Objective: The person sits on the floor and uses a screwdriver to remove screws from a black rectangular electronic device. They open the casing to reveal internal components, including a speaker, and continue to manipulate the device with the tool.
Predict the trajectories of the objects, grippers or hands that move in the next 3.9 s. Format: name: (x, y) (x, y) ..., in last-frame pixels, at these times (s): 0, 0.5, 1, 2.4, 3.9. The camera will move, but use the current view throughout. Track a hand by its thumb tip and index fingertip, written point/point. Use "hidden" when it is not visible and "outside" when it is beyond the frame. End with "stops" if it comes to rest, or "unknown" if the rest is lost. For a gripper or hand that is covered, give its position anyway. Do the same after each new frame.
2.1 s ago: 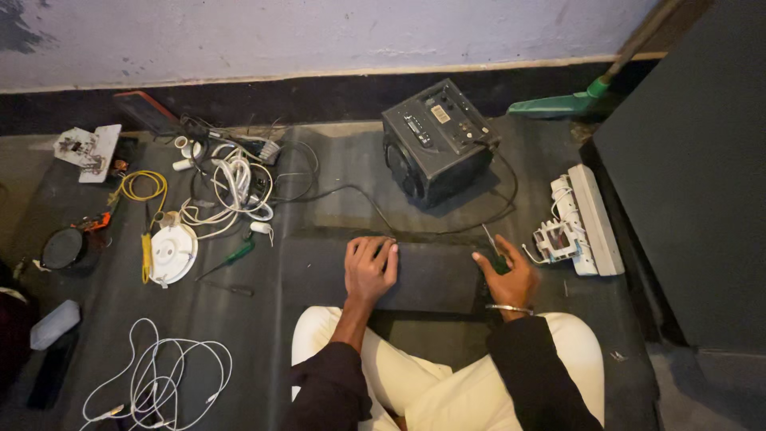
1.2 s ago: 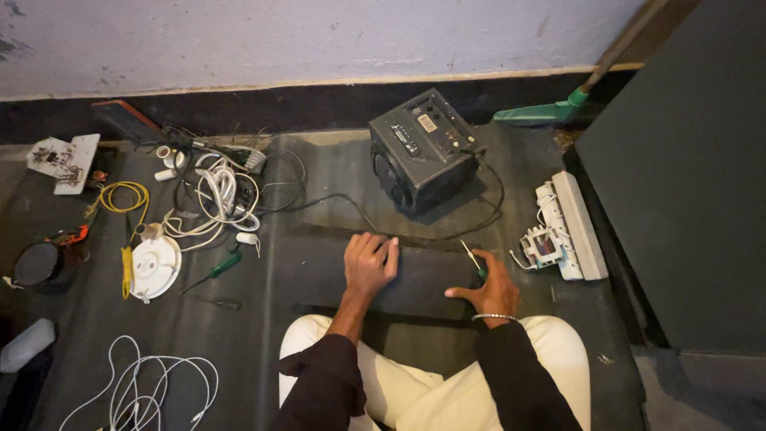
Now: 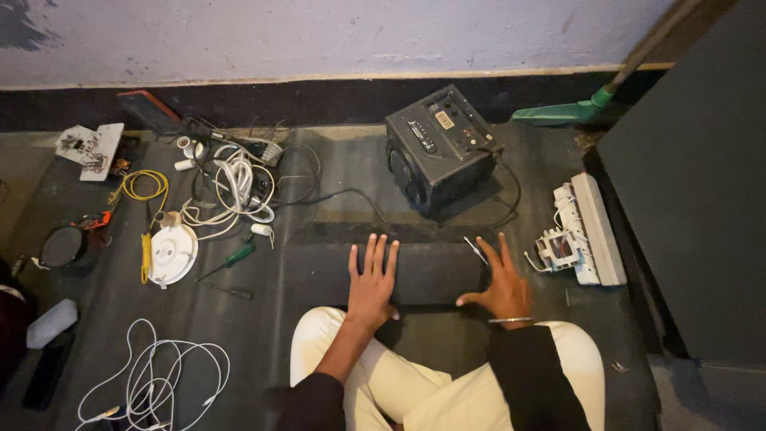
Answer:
green-handled screwdriver: (483, 260) (479, 261) (470, 281) stops
left hand: (395, 316)/(392, 245) (386, 308)/(398, 244) (404, 292)/(395, 259) (418, 303)/(389, 283) (385, 280)/(378, 237)
right hand: (460, 307)/(481, 235) (461, 307)/(481, 245) (464, 295)/(477, 258) (457, 295)/(472, 270) (457, 287)/(471, 279)

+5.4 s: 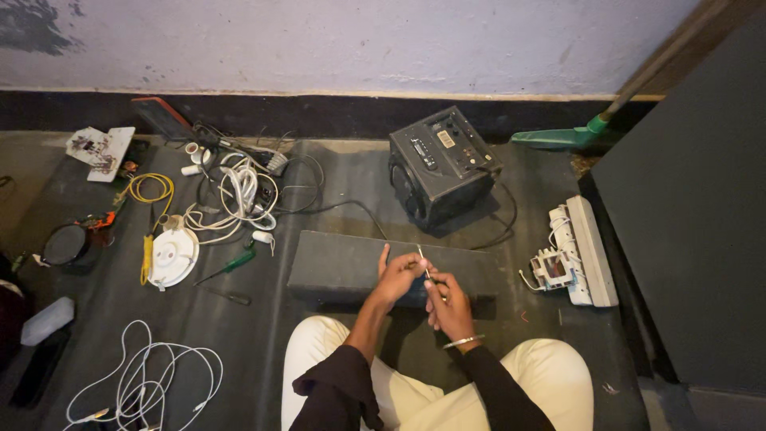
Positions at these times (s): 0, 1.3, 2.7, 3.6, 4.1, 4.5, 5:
green-handled screwdriver: (432, 277) (403, 308) (448, 338) (445, 339) (445, 345) (440, 341) (448, 343)
left hand: (425, 262)/(432, 271) (395, 297)/(406, 301) (429, 343)/(438, 332) (401, 317)/(402, 306) (413, 317)/(408, 313) (410, 314)/(409, 312) (426, 314)/(430, 308)
right hand: (427, 286)/(427, 281) (405, 333)/(409, 333) (464, 349)/(464, 331) (451, 357)/(454, 333) (445, 357)/(454, 344) (447, 357)/(449, 340) (435, 349)/(438, 332)

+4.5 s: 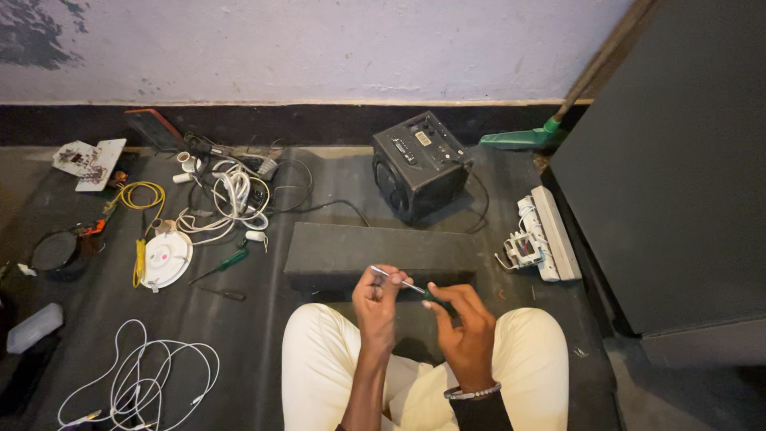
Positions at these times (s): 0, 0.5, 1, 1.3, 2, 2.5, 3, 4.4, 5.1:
green-handled screwdriver: (425, 292) (431, 298) (476, 276) (484, 260) (476, 263) (469, 263) (475, 256) (464, 255) (472, 259)
left hand: (398, 273)/(397, 272) (411, 275)/(415, 271) (425, 275)/(409, 260) (430, 264)/(417, 223) (437, 271)/(418, 223) (436, 272)/(418, 224) (437, 272)/(418, 225) (436, 280)/(415, 228) (436, 280)/(415, 228)
right hand: (431, 303)/(433, 287) (421, 302)/(422, 289) (475, 278)/(482, 272) (475, 259)/(480, 252) (473, 264)/(476, 256) (465, 264)/(468, 256) (467, 256)/(472, 251) (456, 255)/(460, 249) (465, 262)/(469, 254)

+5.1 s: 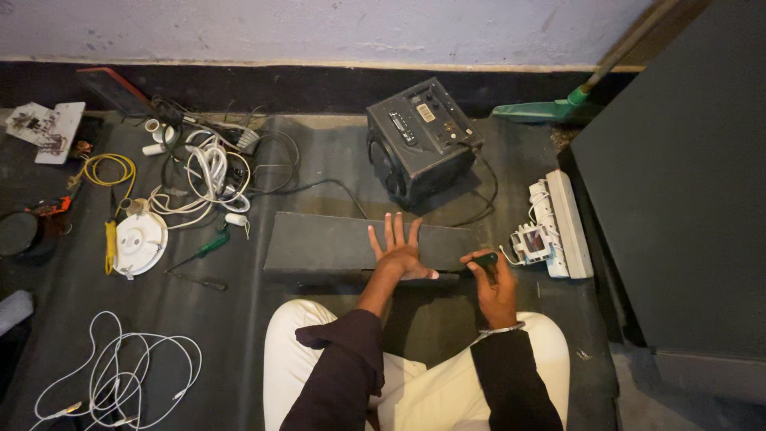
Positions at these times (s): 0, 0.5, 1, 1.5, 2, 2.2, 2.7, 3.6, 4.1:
green-handled screwdriver: (479, 262) (461, 246) (458, 245) (465, 251) (458, 243) (454, 242) (453, 240) (435, 261) (397, 253)
left hand: (438, 280)/(417, 219) (438, 280)/(417, 218) (437, 281)/(416, 218) (437, 281)/(416, 217) (438, 282)/(417, 219) (438, 283)/(417, 218) (438, 283)/(418, 218) (383, 272)/(375, 217) (381, 278)/(371, 217)
right hand: (471, 265)/(476, 257) (456, 249)/(459, 241) (451, 245)/(452, 242) (460, 254)/(461, 246) (450, 244)/(450, 238) (446, 243)/(446, 237) (445, 244)/(445, 236) (430, 263)/(434, 257) (392, 255)/(395, 250)

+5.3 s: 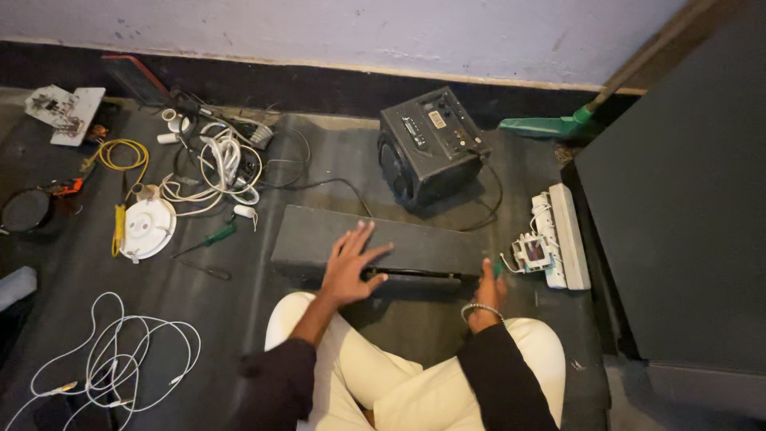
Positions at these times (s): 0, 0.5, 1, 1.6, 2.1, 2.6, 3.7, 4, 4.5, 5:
long black rectangular speaker box: (381, 250) (378, 252) (374, 250) (459, 240) (416, 243) (389, 245) (436, 264) stops
green-handled screwdriver: (497, 268) hidden hidden (552, 232) (479, 229) (462, 266) (457, 248) (446, 247) (448, 259) (416, 267)
left hand: (387, 281)/(392, 244) (425, 289)/(425, 275) (420, 281)/(421, 269) (414, 250)/(398, 235) (417, 278)/(364, 238) (352, 250)/(307, 229) (368, 267)/(339, 263) (371, 245)/(358, 218) (369, 253)/(363, 222) (359, 257)/(362, 221)
right hand: (487, 260)/(487, 271) (479, 271)/(471, 280) (481, 265)/(472, 276) (527, 211)/(543, 200) (454, 226)/(474, 191) (424, 291)/(454, 240) (463, 300)/(450, 227) (439, 292)/(445, 230) (444, 256)/(439, 254) (405, 270)/(411, 263)

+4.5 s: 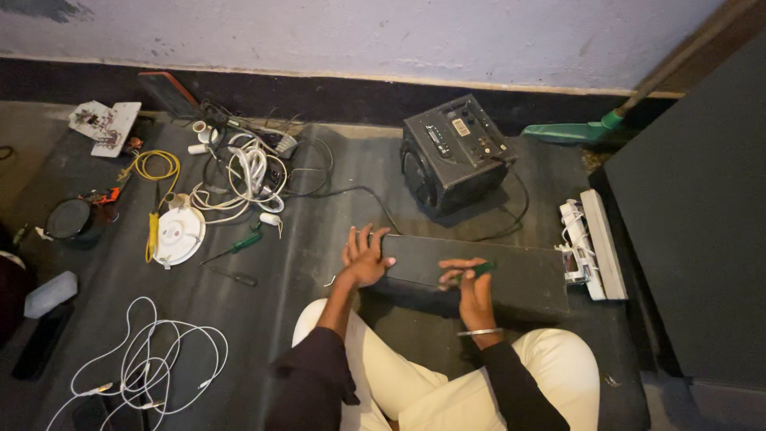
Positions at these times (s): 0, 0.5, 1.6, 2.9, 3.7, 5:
green-handled screwdriver: (474, 271) (441, 278) (420, 290) (397, 246) (398, 269) (392, 253)
right hand: (470, 268)/(464, 265) (430, 281)/(435, 274) (417, 294)/(423, 286) (394, 259)/(395, 252) (397, 275)/(395, 265) (381, 265)/(399, 225)

